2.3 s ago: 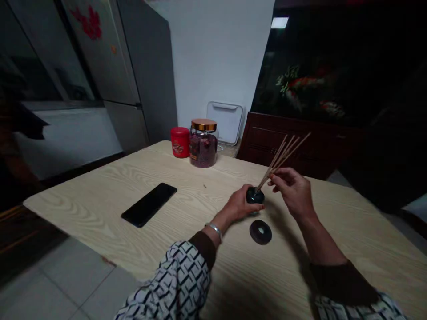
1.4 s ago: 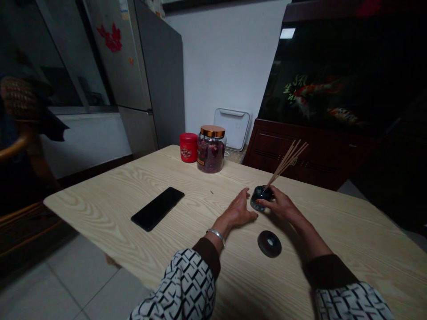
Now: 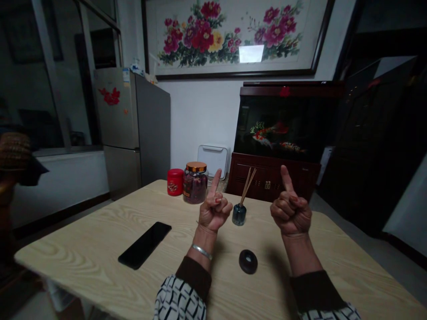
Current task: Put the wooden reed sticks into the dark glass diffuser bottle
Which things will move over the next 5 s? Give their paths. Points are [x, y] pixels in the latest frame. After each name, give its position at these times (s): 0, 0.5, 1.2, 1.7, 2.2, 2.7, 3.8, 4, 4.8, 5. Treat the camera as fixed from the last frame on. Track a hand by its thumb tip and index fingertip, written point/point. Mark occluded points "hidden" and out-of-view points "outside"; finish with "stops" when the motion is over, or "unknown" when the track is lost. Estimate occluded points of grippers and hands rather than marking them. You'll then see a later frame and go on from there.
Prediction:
dark glass diffuser bottle: [239, 214] [239, 214] [238, 223] [235, 229] stops
round dark bottle cap: [248, 261] [248, 261] [248, 261] [248, 261] [248, 261] [253, 211] [238, 217] stops
bunch of wooden reed sticks: [248, 185] [248, 185] [248, 185] [270, 192] [267, 242] [258, 248] stops
left hand: [222, 200]/[220, 170] [223, 202]/[224, 191] [242, 233]/[232, 210] [243, 239]/[238, 220] stops
right hand: [290, 196]/[283, 166] [263, 199]/[258, 190] [234, 218]/[236, 211] [274, 206]/[277, 213] [265, 256]/[263, 246] [249, 217]/[253, 205] [231, 224]/[236, 207] [237, 230]/[230, 208] [238, 221]/[237, 203] [237, 224]/[234, 212]

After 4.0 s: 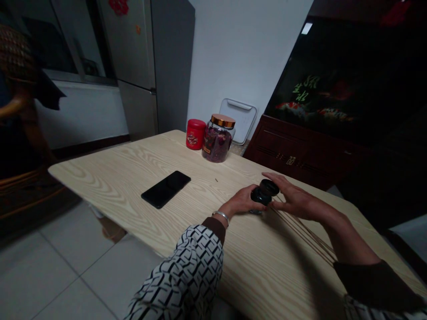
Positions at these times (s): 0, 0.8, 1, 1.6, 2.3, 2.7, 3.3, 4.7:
dark glass diffuser bottle: [260, 198] [259, 199] [260, 199] [264, 203] [285, 210] [285, 210] hidden [261, 200]
left hand: [267, 210]/[264, 192] [267, 210]/[265, 190] [266, 210]/[265, 191] [258, 220]/[253, 200] [296, 93]/[283, 146] [264, 149]/[257, 180] unknown
right hand: [267, 200]/[262, 175] [271, 192]/[271, 172] [268, 195]/[265, 181] [283, 202]/[282, 201] outside [357, 172]/[336, 206] [262, 188]/[273, 187] [268, 199]/[261, 175]

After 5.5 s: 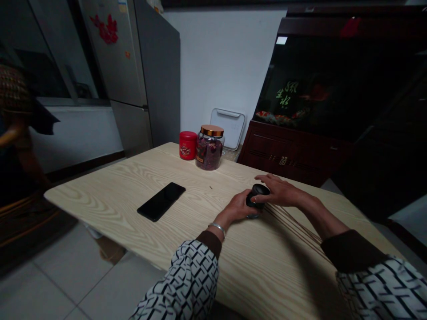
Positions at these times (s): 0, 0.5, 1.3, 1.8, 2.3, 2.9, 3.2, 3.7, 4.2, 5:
round dark bottle cap: [260, 190] [263, 188] [258, 237] stops
wooden reed stick: hidden hidden hidden [299, 220] [304, 181] [300, 165] [271, 169] [266, 167] stops
wooden reed stick: hidden hidden hidden hidden hidden hidden hidden hidden [298, 201] [292, 167]
right hand: [255, 198]/[255, 180] [261, 196]/[258, 184] [272, 233]/[274, 221] [298, 220]/[297, 222] [302, 183]/[303, 185] [292, 169]/[294, 171] [268, 181]/[268, 183] unknown

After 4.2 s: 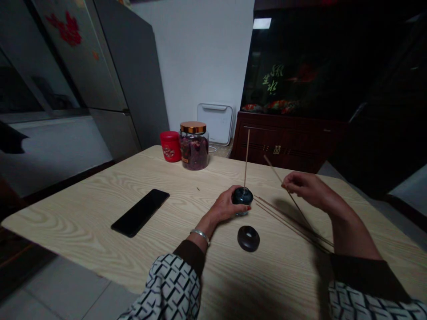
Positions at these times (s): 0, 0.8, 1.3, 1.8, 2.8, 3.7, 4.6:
wooden reed stick: [290, 193] [278, 157] [256, 160] stops
wooden reed stick: hidden hidden hidden [284, 213] [297, 157] [263, 168] [263, 168]
right hand: [284, 187]/[286, 187] [272, 160]/[275, 161] [270, 183]/[271, 185] [283, 211]/[282, 211] [297, 155]/[298, 151] [279, 213]/[278, 211] [275, 209]/[276, 210]

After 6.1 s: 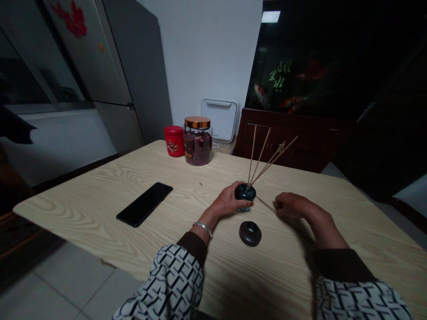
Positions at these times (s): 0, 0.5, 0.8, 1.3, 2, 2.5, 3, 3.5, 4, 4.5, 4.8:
dark glass diffuser bottle: [245, 196] [245, 195] [244, 195] [244, 195] [244, 195] [244, 195] [244, 195] [244, 195] [245, 193] [248, 180] [252, 181]
wooden reed stick: [282, 216] [299, 192] [316, 170] [298, 151] [270, 157] [270, 157] [270, 157] [270, 157] hidden hidden hidden
wooden reed stick: hidden hidden [293, 229] [293, 229] [282, 218] [283, 209] [314, 147] [276, 156] hidden hidden hidden
left hand: [253, 205]/[248, 185] [253, 205]/[249, 185] [253, 205]/[248, 185] [253, 205]/[248, 185] [252, 205]/[248, 185] [253, 205]/[248, 185] [253, 205]/[248, 185] [253, 205]/[249, 185] [253, 204]/[245, 182] [242, 194]/[240, 183] [247, 191]/[245, 170]

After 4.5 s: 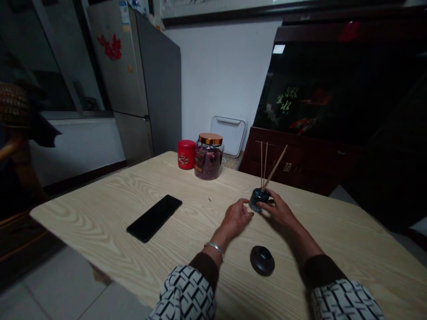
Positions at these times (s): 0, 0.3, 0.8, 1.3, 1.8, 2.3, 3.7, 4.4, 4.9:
dark glass diffuser bottle: [259, 200] [267, 204] [267, 204] [267, 204] [260, 199] [258, 209] stops
round dark bottle cap: [262, 260] [262, 260] [262, 260] [262, 260] [262, 260] [262, 260] [280, 207] [264, 195] [263, 194]
bunch of wooden reed sticks: [270, 169] [270, 169] [270, 169] [270, 169] [270, 169] [273, 175] [297, 240] stops
left hand: [253, 215]/[251, 203] [262, 215]/[258, 191] [285, 197]/[273, 132] [270, 196]/[267, 146] [255, 206]/[250, 193] [266, 220]/[260, 200] stops
right hand: [260, 203]/[263, 192] [291, 207]/[287, 191] outside [402, 214]/[368, 155] [262, 194]/[266, 185] [258, 193]/[256, 192] [274, 218]/[274, 195] [264, 200]/[260, 185] [253, 199]/[266, 194]

